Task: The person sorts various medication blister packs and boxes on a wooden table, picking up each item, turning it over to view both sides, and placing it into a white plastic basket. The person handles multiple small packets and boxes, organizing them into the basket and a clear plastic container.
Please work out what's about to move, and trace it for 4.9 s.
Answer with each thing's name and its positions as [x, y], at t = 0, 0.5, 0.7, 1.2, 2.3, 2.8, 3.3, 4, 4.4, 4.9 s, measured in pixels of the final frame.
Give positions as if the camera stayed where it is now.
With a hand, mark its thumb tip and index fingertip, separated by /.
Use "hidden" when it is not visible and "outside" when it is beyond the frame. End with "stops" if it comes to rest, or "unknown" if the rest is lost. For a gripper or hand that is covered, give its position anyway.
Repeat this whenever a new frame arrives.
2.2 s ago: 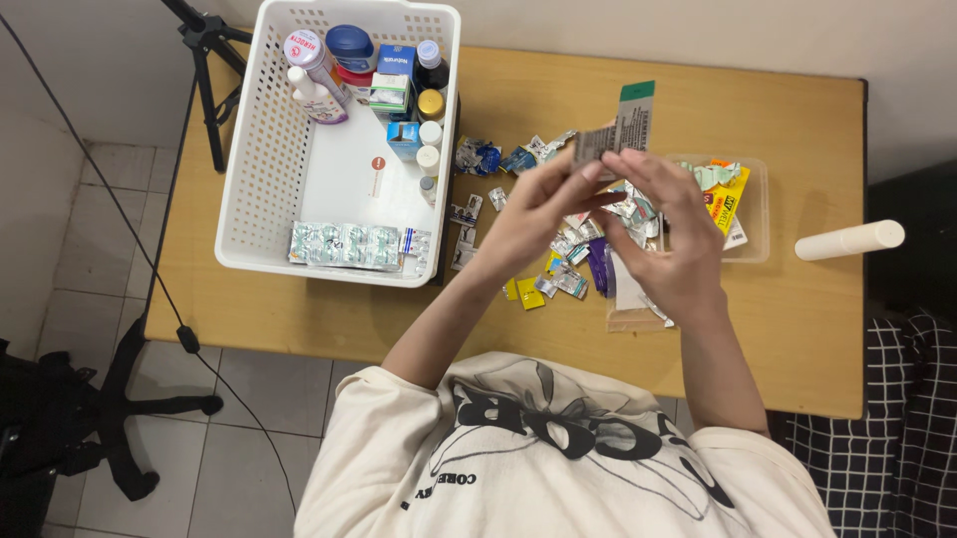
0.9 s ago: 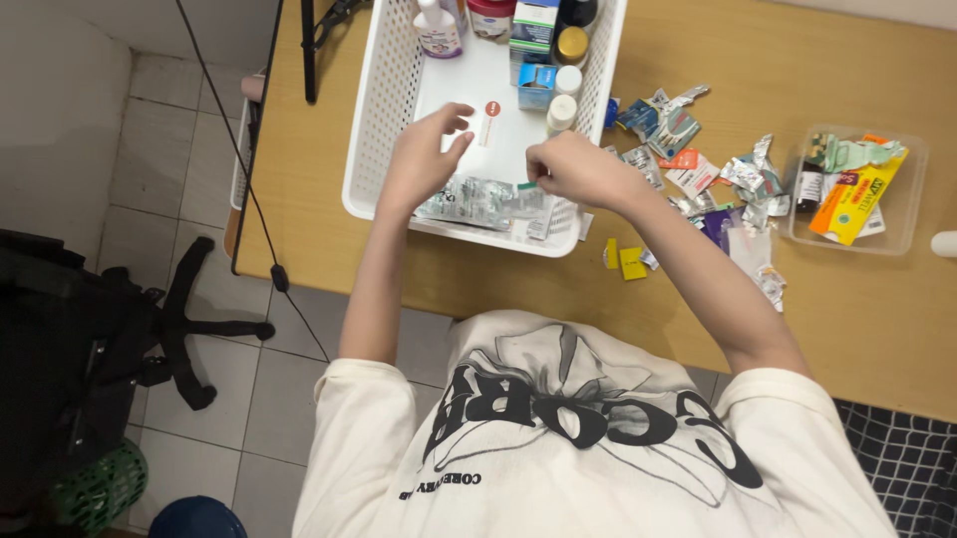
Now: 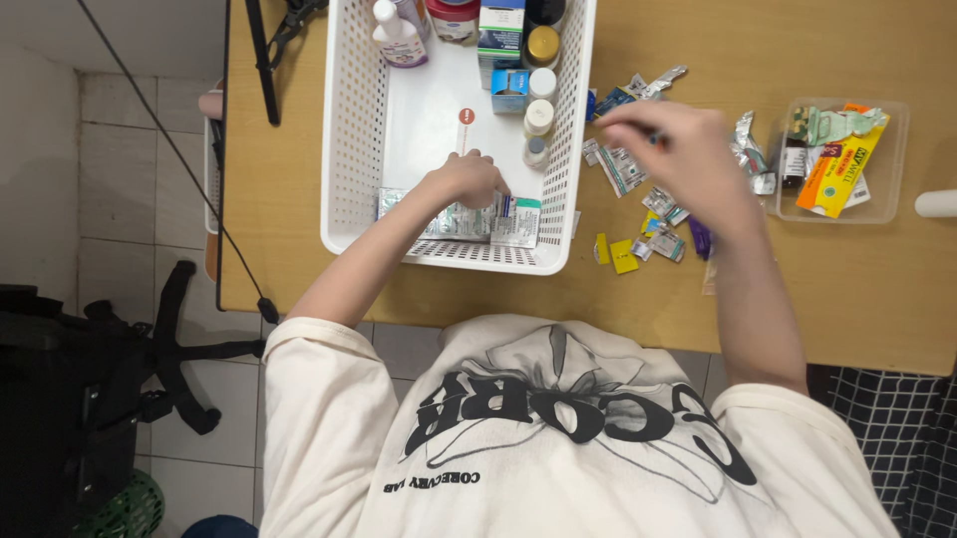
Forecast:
silver blister strip with green edge: [516, 223] [543, 227] stops
blue mefenamic acid foil strip: [589, 224] [589, 224] [594, 225] [694, 193] outside outside outside outside outside outside
left hand: [475, 192]/[511, 196] [497, 146]/[508, 123] [512, 149]/[525, 124] [593, 145]/[605, 120] [831, 164]/[844, 119] [830, 151]/[825, 143] [834, 155]/[829, 146] [836, 149]/[836, 138] [831, 150]/[868, 134] [830, 126]/[843, 95]
right hand: [615, 137]/[610, 123] [573, 239]/[577, 206] [576, 241]/[580, 209] [650, 189]/[646, 186] outside outside outside outside outside outside

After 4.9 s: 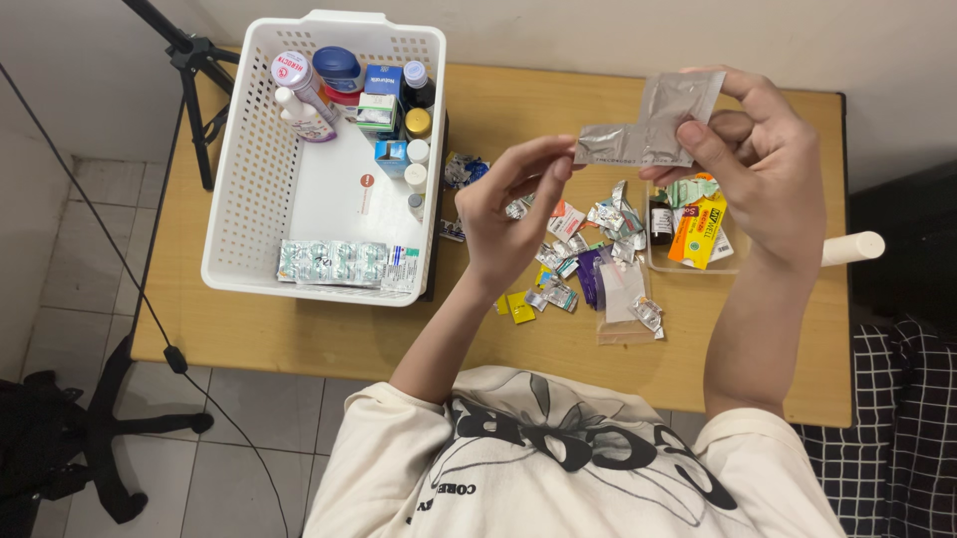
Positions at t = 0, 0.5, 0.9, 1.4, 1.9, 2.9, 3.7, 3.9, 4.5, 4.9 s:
blue mefenamic acid foil strip: [658, 126] [656, 123] [654, 125] [653, 130] [623, 124] [493, 162] [415, 278] [422, 279] [397, 261] [397, 261]
left hand: [566, 167]/[567, 143] [569, 161]/[574, 149] [566, 161]/[571, 149] [561, 160]/[566, 148] [585, 197]/[586, 193] [480, 165]/[454, 157] [316, 163]/[297, 139] [314, 160]/[297, 134] [348, 166]/[334, 141] [397, 176]/[388, 154]
right hand: [685, 125]/[689, 78] [697, 115]/[689, 82] [699, 116]/[687, 82] [695, 127]/[684, 93] [694, 144]/[689, 81] [539, 165]/[544, 148] [419, 242]/[416, 240] [431, 246]/[429, 247] [393, 250]/[379, 228] [525, 159]/[526, 153]

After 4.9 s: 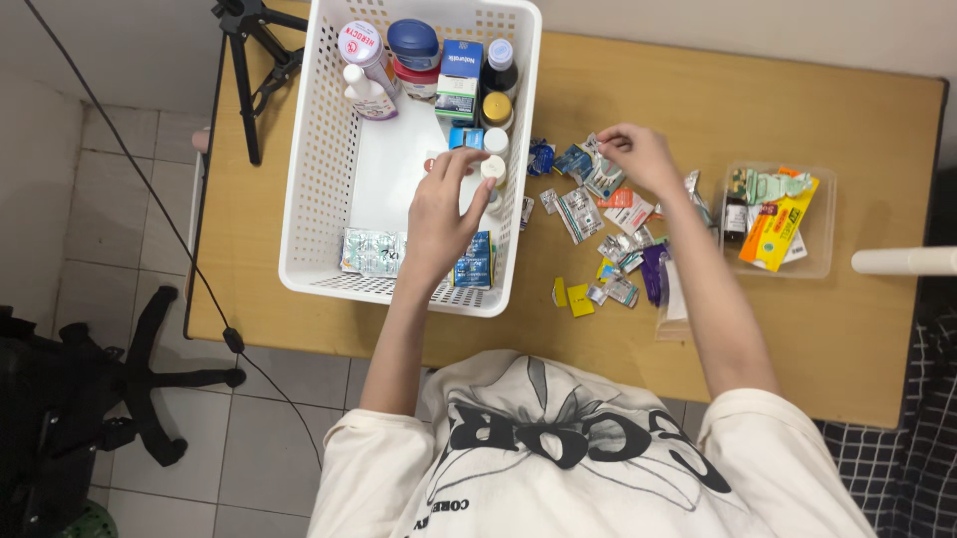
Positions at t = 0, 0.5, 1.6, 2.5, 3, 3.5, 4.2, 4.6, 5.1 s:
torn blue and silver foil strip: [576, 163] [587, 167] [716, 205] [755, 185] [784, 182] [765, 182] [776, 174] [766, 165] [777, 155]
left hand: [493, 179]/[484, 155] [512, 174]/[504, 150] [679, 192]/[685, 172] [681, 180]/[696, 160] [701, 194]/[717, 186] [695, 183]/[702, 162] [700, 200]/[703, 187] [700, 194]/[680, 118] [697, 190]/[691, 118]
right hand: [598, 146]/[598, 138] [588, 176]/[605, 172] [748, 191]/[750, 169] [822, 145]/[833, 134] [839, 137]/[843, 131] [835, 142]/[839, 136] [826, 159]/[839, 155] [815, 175]/[832, 167] [837, 170]/[860, 163]

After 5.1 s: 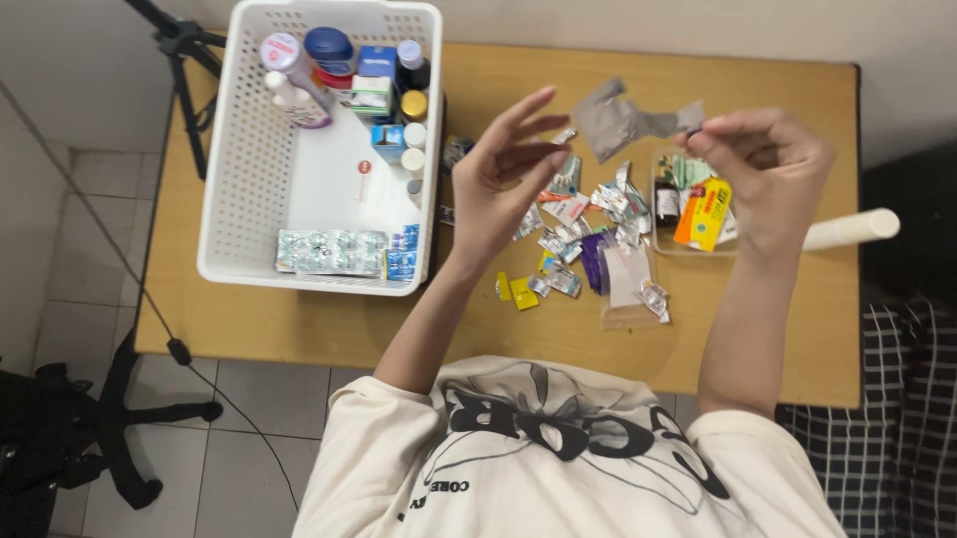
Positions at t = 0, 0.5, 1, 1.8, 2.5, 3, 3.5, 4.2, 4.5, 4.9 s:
torn blue and silver foil strip: [625, 120] [689, 205] [669, 200] [673, 211] [673, 211] [673, 211] hidden hidden hidden hidden
grey-green Antimo packet: [564, 176] [564, 176] [564, 176] [568, 188] [604, 142] [610, 150] [625, 152] [590, 169] [620, 151] [630, 160]
left hand: [564, 159]/[546, 93] [533, 196]/[530, 165] [512, 202]/[508, 181] [510, 211]/[506, 191] [567, 149]/[568, 129] [564, 154]/[565, 133] [573, 186]/[570, 125] [595, 181]/[585, 98] [587, 193]/[575, 90] [583, 199]/[586, 107]
right hand: [698, 135]/[714, 126] [725, 204]/[730, 196] [672, 181]/[679, 166] [565, 216]/[581, 185] [648, 158]/[638, 141] [659, 175]/[665, 152] [665, 204]/[698, 126] [636, 166]/[654, 103] [662, 164]/[685, 103] [660, 212]/[701, 121]

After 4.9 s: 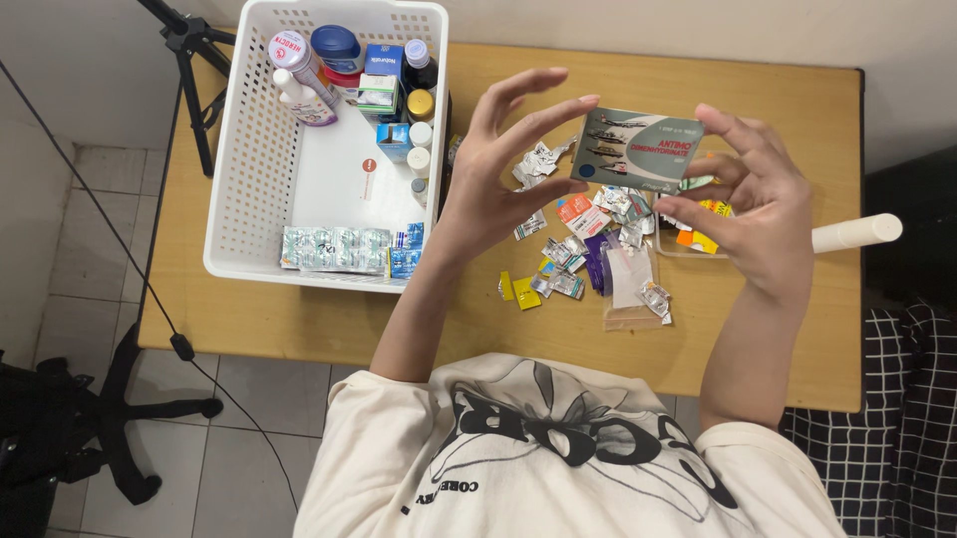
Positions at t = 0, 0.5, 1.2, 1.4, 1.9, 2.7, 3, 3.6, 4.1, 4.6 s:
grey-green Antimo packet: [637, 151] [636, 155] [638, 152] [645, 164] [626, 188] [652, 181] [647, 175] [637, 175] stops
left hand: [587, 192]/[591, 101] [581, 202]/[591, 113] [588, 194]/[598, 114] [593, 210]/[597, 119] [626, 233]/[643, 150] [610, 226]/[621, 137] [608, 211]/[607, 133] [606, 211]/[600, 141] [607, 214]/[600, 141] [599, 228]/[622, 160]
right hand: [662, 206]/[704, 116] [663, 214]/[704, 132] [662, 205]/[704, 133] [667, 220]/[707, 142] [626, 240]/[659, 138] [644, 228]/[706, 146] [652, 229]/[705, 146] [654, 226]/[693, 147] [655, 225]/[692, 145] [621, 209]/[667, 133]

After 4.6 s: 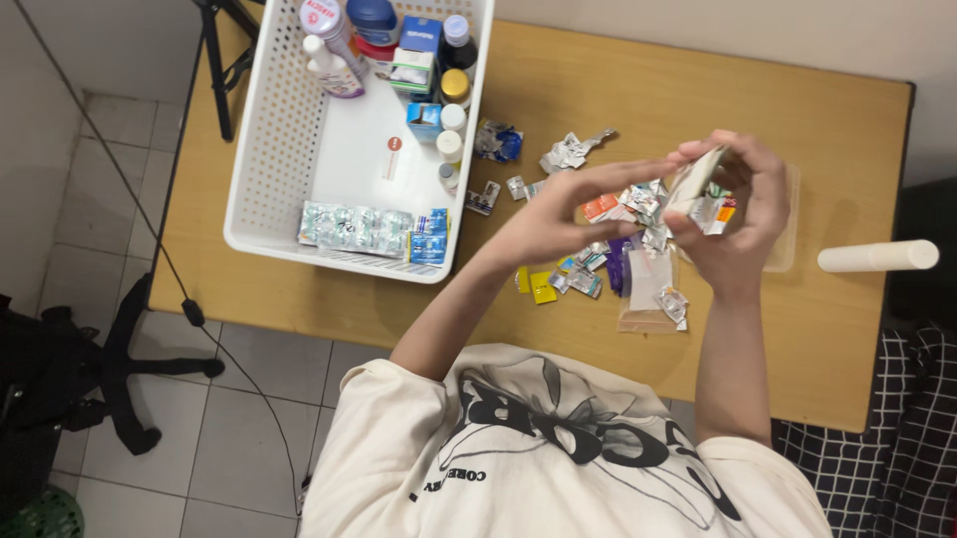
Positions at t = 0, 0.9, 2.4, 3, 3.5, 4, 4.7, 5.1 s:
grey-green Antimo packet: [694, 182] [341, 130] [330, 180] stops
grey-green Antimo packet: hidden hidden hidden [635, 196] [623, 196] [630, 202] [632, 150] [619, 170]
left hand: [638, 233]/[670, 164] [302, 104]/[290, 75] [391, 122]/[381, 89] [532, 167]/[532, 137] [549, 179]/[551, 151] [558, 185]/[562, 166] [621, 164]/[605, 99] [605, 162]/[629, 61]
right hand: [665, 216]/[722, 140] [377, 129]/[376, 110] [523, 116]/[519, 94] [636, 222]/[654, 192] [616, 206]/[645, 185] [641, 203]/[652, 184] [638, 163]/[663, 102] [651, 197]/[652, 121]

